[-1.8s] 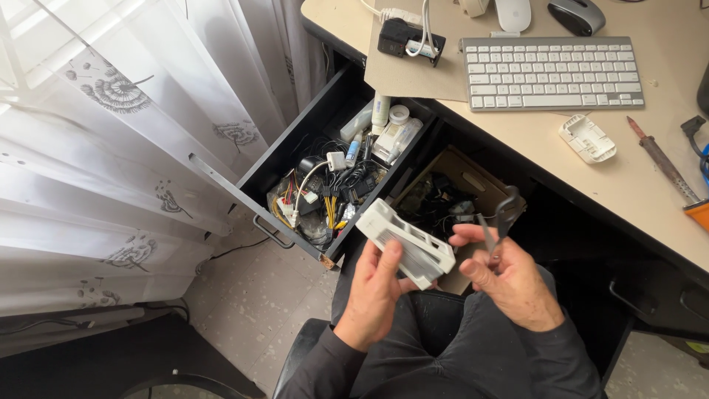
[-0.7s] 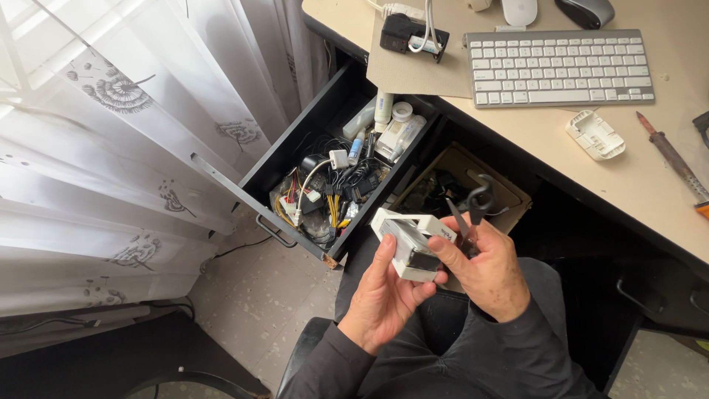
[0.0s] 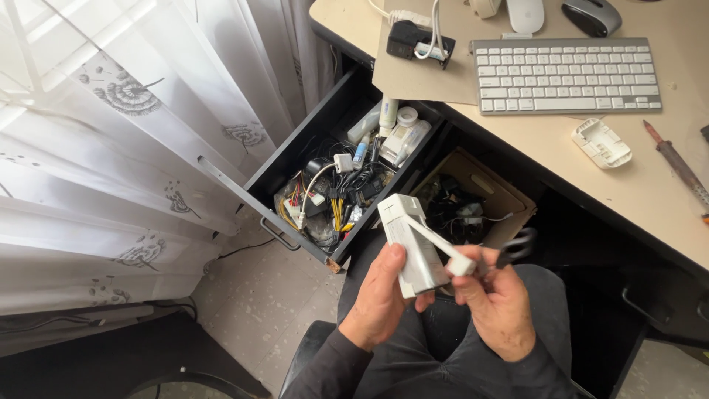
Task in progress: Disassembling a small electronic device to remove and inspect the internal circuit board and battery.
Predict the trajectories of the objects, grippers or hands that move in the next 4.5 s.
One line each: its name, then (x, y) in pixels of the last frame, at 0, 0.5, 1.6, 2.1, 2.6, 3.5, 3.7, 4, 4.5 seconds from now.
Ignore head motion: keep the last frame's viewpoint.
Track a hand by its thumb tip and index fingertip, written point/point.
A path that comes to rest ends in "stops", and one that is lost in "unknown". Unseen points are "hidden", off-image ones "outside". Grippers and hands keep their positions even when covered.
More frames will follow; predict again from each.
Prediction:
white plastic device with grey battery: (419, 246) (414, 246) (441, 258) (473, 289) (450, 259) (463, 255) (462, 261) (458, 259) (443, 239)
black-handled scissors: (498, 259) (476, 253) (501, 268) (536, 257) (539, 256) (545, 253) (523, 247) (497, 243) (501, 226)
left hand: (400, 245)/(428, 247) (418, 258)/(411, 249) (442, 282)/(428, 253) (469, 322)/(453, 263) (443, 256)/(428, 219) (443, 249)/(427, 209) (477, 312)/(471, 221) (463, 279)/(445, 239) (418, 227)/(425, 226)
right hand: (459, 278)/(453, 258) (462, 266)/(436, 256) (460, 289)/(447, 255) (475, 312)/(484, 272) (461, 293)/(462, 264) (469, 290)/(495, 259) (457, 287)/(477, 255) (444, 282)/(461, 246) (443, 259)/(462, 225)

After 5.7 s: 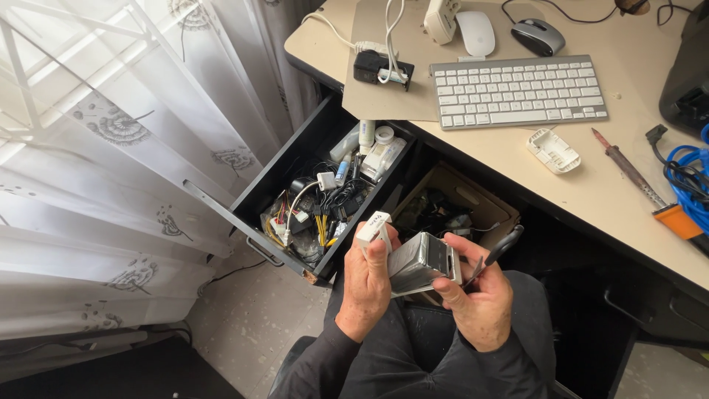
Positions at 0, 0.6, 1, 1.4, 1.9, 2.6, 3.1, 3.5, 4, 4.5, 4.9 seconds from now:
white plastic device with grey battery: (414, 258) (422, 254) (417, 261) (406, 251) (387, 220) (390, 225) (395, 228) (399, 223) (411, 225) (417, 255) (409, 249)
black-handled scissors: (490, 255) (484, 247) (489, 248) (473, 226) (439, 230) (426, 215) (436, 222) (433, 211) (419, 310) (433, 314) (490, 221)
left hand: (375, 241)/(398, 243) (424, 269)/(410, 240) (410, 254)/(406, 236) (406, 236)/(397, 231) (374, 193)/(371, 189) (391, 188)/(379, 204) (390, 189)/(382, 205) (389, 188)/(378, 200) (397, 200)/(382, 194) (404, 244)/(432, 221) (409, 256)/(403, 224)
right hand: (437, 282)/(451, 239) (434, 278)/(445, 236) (446, 271)/(450, 233) (421, 255)/(439, 214) (406, 260)/(413, 227) (397, 239)/(402, 237) (407, 241)/(404, 240) (412, 231)/(402, 241) (439, 218)/(399, 243) (436, 236)/(407, 253) (443, 262)/(451, 245)

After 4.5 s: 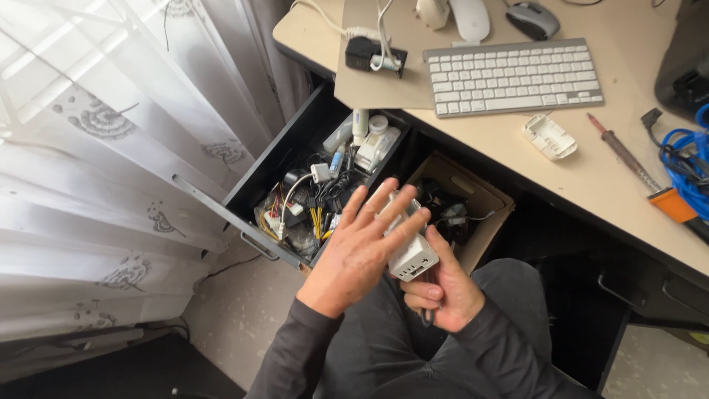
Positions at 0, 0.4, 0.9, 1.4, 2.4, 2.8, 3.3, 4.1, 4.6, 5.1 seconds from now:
white plastic device with grey battery: (411, 246) (402, 241) (413, 254) (419, 241) (415, 236) (421, 247) (411, 243) (388, 229) (423, 230) (446, 261)
black-handled scissors: (428, 305) (483, 210) (445, 236) (484, 210) (445, 243) (430, 205) (427, 206) (425, 257) (445, 188) (486, 192)
left hand: (397, 235)/(425, 211) (403, 248)/(396, 216) (413, 263)/(411, 224) (418, 273)/(405, 224) (410, 239)/(395, 223) (442, 271)/(408, 254) (427, 257)/(393, 254) (371, 209)/(382, 217) (430, 274)/(404, 226) (450, 290)/(412, 256)
right hand: (429, 227)/(401, 245) (437, 252)/(445, 236) (404, 282)/(409, 219) (424, 267)/(443, 204) (468, 222)/(416, 228) (465, 218)/(411, 229) (457, 218)/(401, 235) (448, 213)/(402, 250) (470, 208)/(406, 211) (503, 233)/(420, 230)

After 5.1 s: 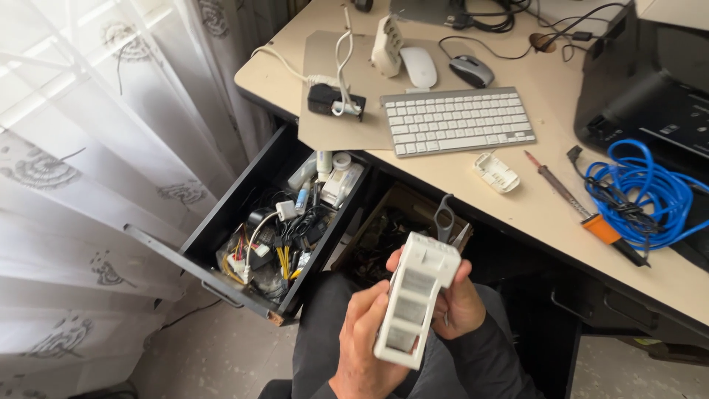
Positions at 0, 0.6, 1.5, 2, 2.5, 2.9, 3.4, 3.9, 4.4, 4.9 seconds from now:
white plastic device with grey battery: (417, 298) (412, 297) (417, 295) (389, 267) (363, 251) (379, 231) (446, 185) (443, 168) (446, 173) (456, 168)
black-handled scissors: (448, 228) (435, 230) (436, 223) (443, 234) (422, 266) (470, 251) (609, 208) (551, 185) (530, 192) (553, 174)
left hand: (422, 327)/(384, 297) (403, 318)/(407, 325) (410, 314)/(422, 328) (325, 303)/(349, 264) (369, 254)/(364, 243) (385, 231)/(374, 217) (453, 187)/(428, 172) (457, 162)/(419, 163) (460, 166)/(417, 181) (460, 163)/(444, 190)
right hand: (467, 268)/(390, 268) (445, 248)/(391, 256) (457, 261)/(396, 247) (425, 275)/(413, 255) (384, 288)/(398, 250) (470, 249)/(440, 247) (610, 214)/(589, 214) (535, 191)/(536, 185) (518, 202)/(531, 205) (568, 157)/(544, 152)

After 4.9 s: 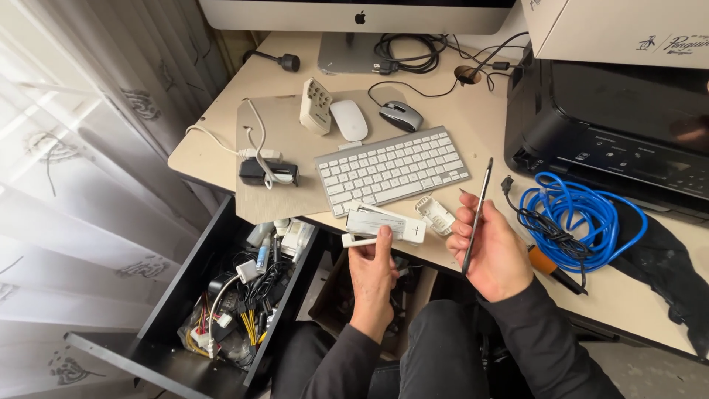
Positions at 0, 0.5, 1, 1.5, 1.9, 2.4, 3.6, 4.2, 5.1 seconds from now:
white plastic device with grey battery: (383, 227) (382, 225) (382, 225) (388, 220) (390, 220) (391, 217) (391, 217) stops
black-handled scissors: (476, 219) (470, 212) (477, 245) (461, 213) (456, 212) (460, 203) (464, 256) (474, 219) (486, 215)
left hand: (387, 221)/(380, 245) (392, 243)/(391, 271) (416, 266)/(419, 265) (384, 239)/(394, 225) (388, 240)/(396, 227) (395, 234)/(401, 225) (396, 230)/(401, 236) (400, 234)/(400, 246) (400, 231)/(401, 250)
right hand: (487, 202)/(464, 199) (456, 221)/(460, 210) (443, 261)/(448, 252) (438, 221)/(432, 221) (435, 225)/(432, 218) (435, 214)/(436, 214) (432, 230)/(428, 223) (439, 217)/(435, 219) (464, 211)/(448, 209)

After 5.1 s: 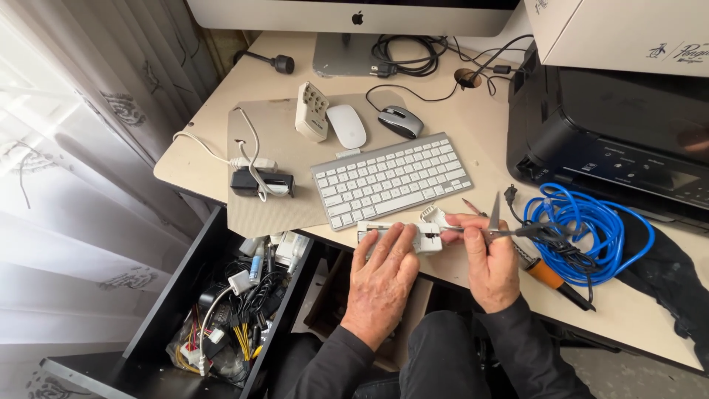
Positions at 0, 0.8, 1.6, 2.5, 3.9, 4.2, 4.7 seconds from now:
white plastic device with grey battery: (400, 236) (402, 237) (399, 242) (414, 265) (416, 325) (401, 323) (409, 330)
black-handled scissors: (494, 232) (445, 204) (409, 212) (420, 210) (448, 290) (422, 278) (422, 278)
left hand: (404, 250)/(406, 269) (406, 255)/(405, 275) (399, 254)/(405, 259) (434, 287)/(421, 255) (441, 366)/(413, 296) (426, 372)/(408, 292) (427, 380)/(408, 302)
right hand: (471, 228)/(453, 224) (432, 229)/(431, 227) (411, 240)/(422, 238) (419, 234)/(432, 249) (433, 364)/(410, 284) (415, 357)/(400, 289) (419, 372)/(429, 302)

